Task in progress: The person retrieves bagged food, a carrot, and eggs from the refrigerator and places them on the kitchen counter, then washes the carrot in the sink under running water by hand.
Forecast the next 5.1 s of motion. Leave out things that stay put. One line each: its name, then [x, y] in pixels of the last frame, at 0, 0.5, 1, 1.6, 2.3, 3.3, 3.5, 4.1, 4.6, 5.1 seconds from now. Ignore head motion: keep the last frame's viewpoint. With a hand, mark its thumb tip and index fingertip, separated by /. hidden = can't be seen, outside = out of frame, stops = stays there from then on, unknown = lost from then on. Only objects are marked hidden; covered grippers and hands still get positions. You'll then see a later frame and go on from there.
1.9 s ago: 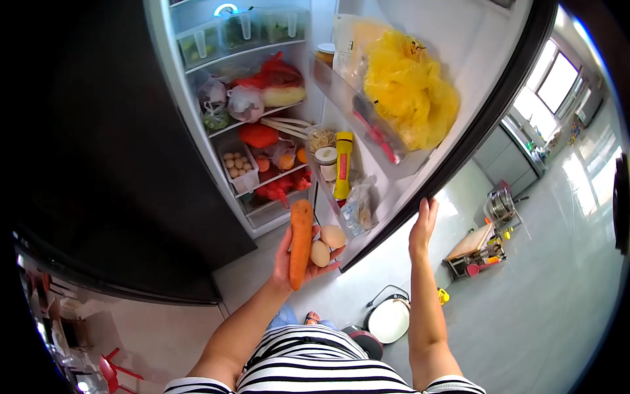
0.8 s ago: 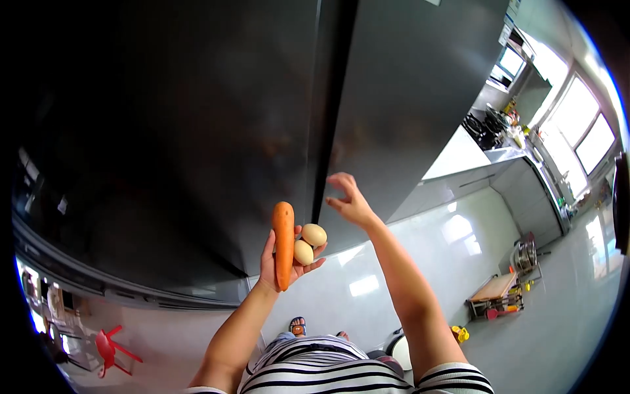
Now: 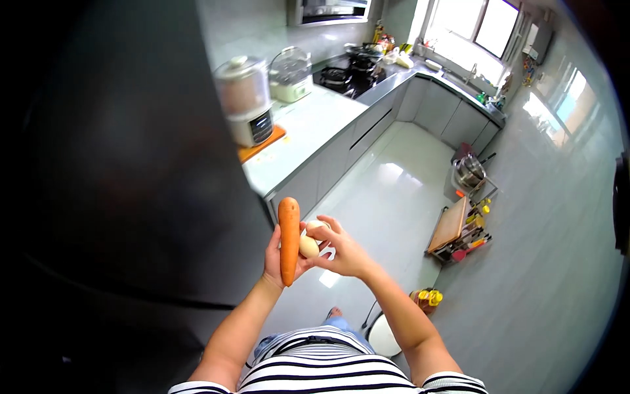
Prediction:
orange carrot: [288, 240] [385, 121] [421, 80] [420, 60] [398, 47] [398, 50] [398, 49] [423, 49] [454, 70] [454, 75]
egg: [317, 229] [391, 139] [427, 97] hidden hidden hidden hidden [387, 64] stops
egg: [308, 246] [388, 145] [425, 97] [424, 71] [395, 57] [386, 65] stops
left hand: [277, 223]/[305, 223] [380, 113]/[394, 117] [418, 75]/[427, 80] [418, 57]/[424, 60] [395, 42]/[396, 46] [395, 46]/[395, 50] [396, 46]/[396, 49] [421, 46]/[424, 49] [453, 67]/[455, 71] [453, 72]/[455, 76]
right hand: [313, 260]/[311, 235] [396, 136]/[396, 124] [429, 87]/[430, 82] [426, 62]/[426, 61] [401, 51]/[398, 48] [392, 58]/[390, 57] [392, 59]/[390, 59] [428, 56]/[427, 57] [461, 75]/[465, 76] [459, 74]/[462, 74]

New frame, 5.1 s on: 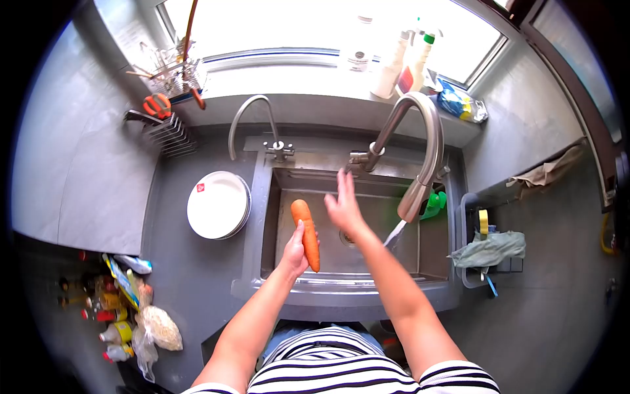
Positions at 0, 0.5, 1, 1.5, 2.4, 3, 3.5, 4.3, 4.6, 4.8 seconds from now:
orange carrot: [308, 234] [324, 239] [377, 255] [378, 256] [380, 253] [381, 245] [382, 246] [383, 247] stops
left hand: [299, 222]/[313, 224] [327, 236]/[324, 225] [364, 220]/[369, 227] [381, 235]/[371, 233] [367, 226]/[370, 232] [372, 236]/[372, 224] [373, 236]/[372, 224] [375, 238]/[373, 226] [376, 241]/[374, 227] [382, 235]/[375, 226]
right hand: [328, 196]/[343, 171] [317, 248]/[326, 241] [378, 260]/[377, 261] [376, 268]/[383, 260] [386, 269]/[389, 256] [385, 264]/[384, 251] [384, 265]/[383, 252] [386, 267]/[386, 255] [387, 267]/[387, 256] [385, 270]/[387, 267]

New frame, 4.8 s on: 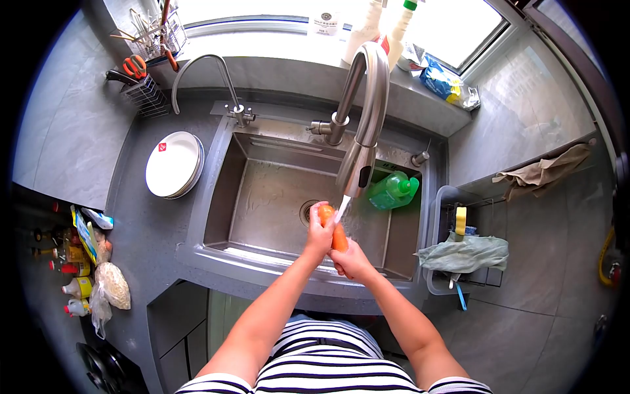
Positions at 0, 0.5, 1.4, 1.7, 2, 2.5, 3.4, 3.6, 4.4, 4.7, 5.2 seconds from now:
orange carrot: [336, 231] [335, 230] [326, 212] [326, 218] [329, 220] [328, 218] [319, 215] [319, 244] [343, 234] stops
left hand: [333, 214]/[327, 203] [324, 197]/[328, 202] [334, 219]/[325, 213] [318, 206]/[330, 213] [317, 212]/[329, 212] [317, 209]/[328, 209] [318, 203]/[326, 215] [343, 221]/[341, 234] [339, 248]/[321, 245] [344, 235]/[343, 238] [340, 235]/[340, 240]
right hand: [329, 255]/[332, 251] [330, 254]/[336, 248] [330, 245]/[340, 234] [328, 244]/[337, 233] [334, 250]/[331, 234] [333, 248]/[329, 235] [347, 246]/[343, 221] [358, 221]/[345, 209] [357, 237]/[357, 228] stops

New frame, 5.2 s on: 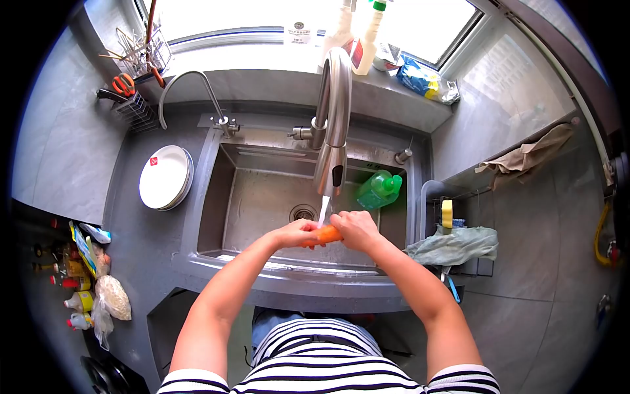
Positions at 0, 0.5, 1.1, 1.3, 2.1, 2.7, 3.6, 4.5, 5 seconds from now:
left hand: [325, 235]/[326, 240] [330, 233]/[327, 239] [330, 232]/[326, 240] [332, 230]/[325, 241] [328, 236]/[324, 235] [323, 237]/[322, 231] [314, 219]/[302, 202] [309, 212]/[316, 202] [300, 209]/[311, 206]
right hand: [344, 233]/[340, 225] [345, 233]/[341, 225] [346, 232]/[342, 226] [346, 233]/[342, 225] [347, 231]/[342, 224] [338, 247]/[336, 233] [328, 249]/[337, 235] [325, 264]/[325, 244] [320, 263]/[324, 238]

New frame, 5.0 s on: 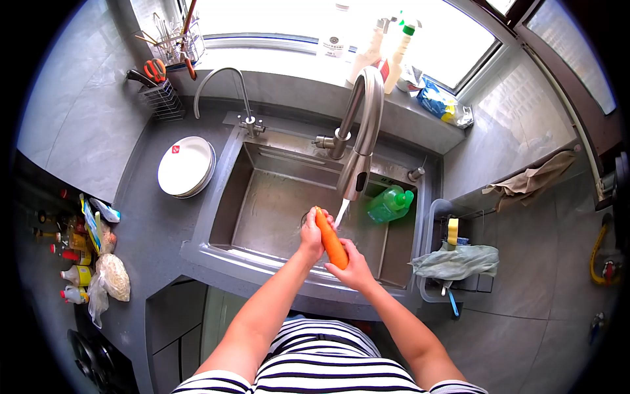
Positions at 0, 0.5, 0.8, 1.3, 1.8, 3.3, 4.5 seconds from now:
orange carrot: [331, 239] [332, 234] [329, 232] [330, 227] [327, 212] [334, 213] [329, 227]
left hand: [316, 213]/[327, 211] [315, 211]/[322, 206] [316, 213]/[321, 205] [322, 197]/[328, 207] [338, 215]/[323, 209] [335, 226]/[338, 216] [315, 188]/[319, 200]
right hand: [331, 265]/[337, 242] [338, 256]/[343, 229] [333, 251]/[343, 224] [327, 253]/[332, 242] [328, 245]/[339, 235] [337, 243]/[338, 242] [330, 251]/[327, 251]

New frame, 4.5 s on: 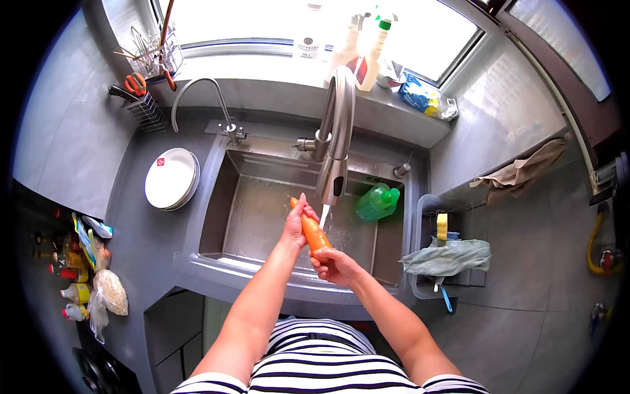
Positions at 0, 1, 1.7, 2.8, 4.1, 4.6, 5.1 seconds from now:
orange carrot: [313, 231] [335, 225] [328, 239] stops
left hand: [298, 192]/[303, 205] [334, 239]/[328, 237] [325, 257]/[321, 240] [311, 227]/[318, 224] [310, 233]/[313, 218] stops
right hand: [316, 255]/[313, 255] [345, 215]/[343, 214] [347, 219]/[335, 218] [322, 257]/[327, 230] [322, 249]/[328, 254] stops

